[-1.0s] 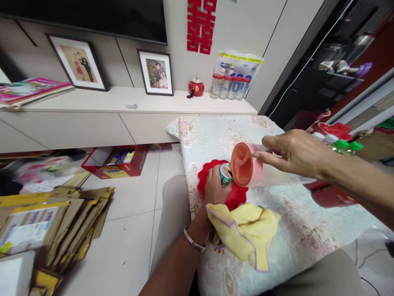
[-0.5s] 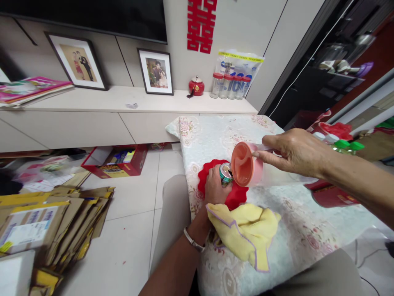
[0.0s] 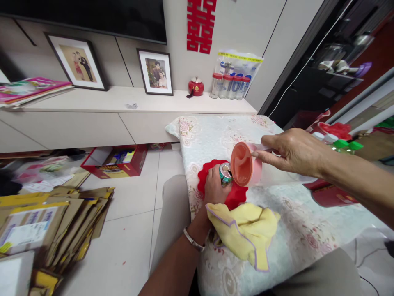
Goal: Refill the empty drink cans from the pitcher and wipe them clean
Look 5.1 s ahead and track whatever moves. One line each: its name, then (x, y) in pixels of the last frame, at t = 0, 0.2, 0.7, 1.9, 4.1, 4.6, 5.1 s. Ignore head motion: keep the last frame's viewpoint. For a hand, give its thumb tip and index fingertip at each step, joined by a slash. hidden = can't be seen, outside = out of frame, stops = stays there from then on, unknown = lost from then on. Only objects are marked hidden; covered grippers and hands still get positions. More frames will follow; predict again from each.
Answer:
right hand: (255, 153)/(275, 154) (255, 153)/(275, 154) (255, 153)/(273, 157) (254, 153)/(272, 157) (252, 154)/(269, 159) stops

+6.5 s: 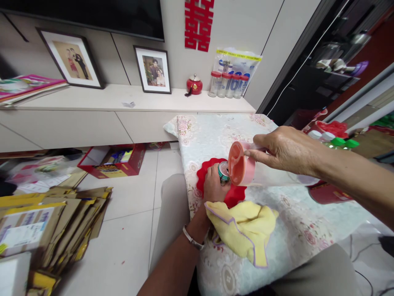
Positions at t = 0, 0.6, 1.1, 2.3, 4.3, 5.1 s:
clear pitcher with orange lid: (267, 167) (268, 167) (268, 167) (268, 166) (284, 159) (284, 159)
yellow cloth: (244, 229) (244, 229) (244, 229) (244, 229) (244, 229) (258, 230)
right hand: (249, 152)/(265, 157) (247, 151)/(264, 157) (246, 150)/(264, 156) (243, 147)/(265, 154) unknown

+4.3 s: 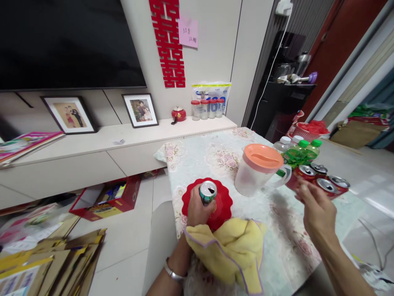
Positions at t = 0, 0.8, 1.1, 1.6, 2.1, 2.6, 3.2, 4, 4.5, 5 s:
yellow cloth: (230, 249) (238, 249) (245, 245) (227, 243) (227, 242) (228, 243) (233, 243) stops

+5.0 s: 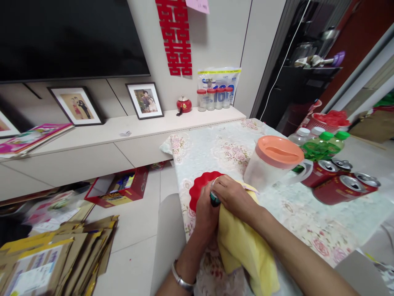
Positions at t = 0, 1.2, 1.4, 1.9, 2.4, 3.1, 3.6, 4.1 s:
green drink can: (215, 196) (218, 196) (218, 195) (218, 195) (218, 195) (215, 187) (216, 186) hidden
yellow cloth: (246, 241) (248, 240) (247, 238) (248, 235) (256, 231) (238, 234) (233, 225) (237, 218)
left hand: (222, 196)/(217, 183) (226, 201)/(216, 183) (226, 201)/(216, 182) (226, 200)/(215, 182) (225, 200)/(215, 182) (216, 194)/(215, 182) (217, 195)/(215, 183) (213, 193)/(215, 184)
right hand: (216, 189)/(215, 196) (247, 198)/(246, 200) (256, 196)/(254, 205) (265, 197)/(264, 208) (282, 205)/(278, 200) (223, 198)/(213, 192) (219, 205)/(219, 190) (214, 204)/(212, 187)

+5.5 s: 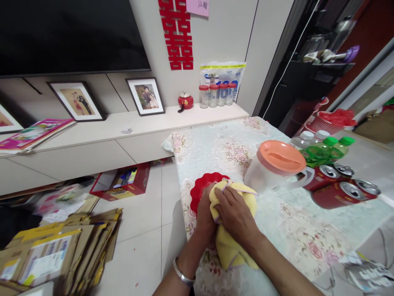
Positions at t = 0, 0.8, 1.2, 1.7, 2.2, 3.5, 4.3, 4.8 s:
right hand: (218, 203)/(213, 191) (228, 198)/(223, 201) (218, 188)/(216, 191) (229, 197)/(228, 200) (217, 189)/(217, 191) (229, 188)/(228, 188) (229, 198)/(227, 203) (227, 194)/(227, 198)

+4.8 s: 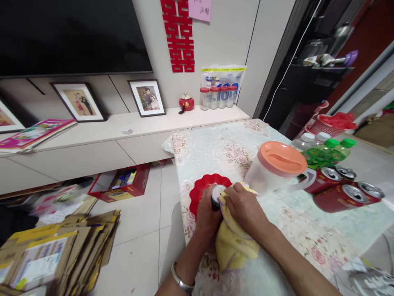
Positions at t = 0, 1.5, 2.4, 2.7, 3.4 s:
green drink can: (216, 199) (217, 199) (227, 207) (237, 226) (241, 241)
yellow cloth: (235, 234) (235, 234) (241, 229) (252, 241) (259, 266)
left hand: (225, 203)/(217, 186) (224, 201)/(217, 186) (238, 213)/(228, 192) (259, 237)/(239, 206) (265, 252)/(237, 216)
right hand: (227, 196)/(227, 200) (231, 200)/(229, 203) (245, 222)/(241, 200) (262, 222)/(243, 203) (260, 235)/(236, 226)

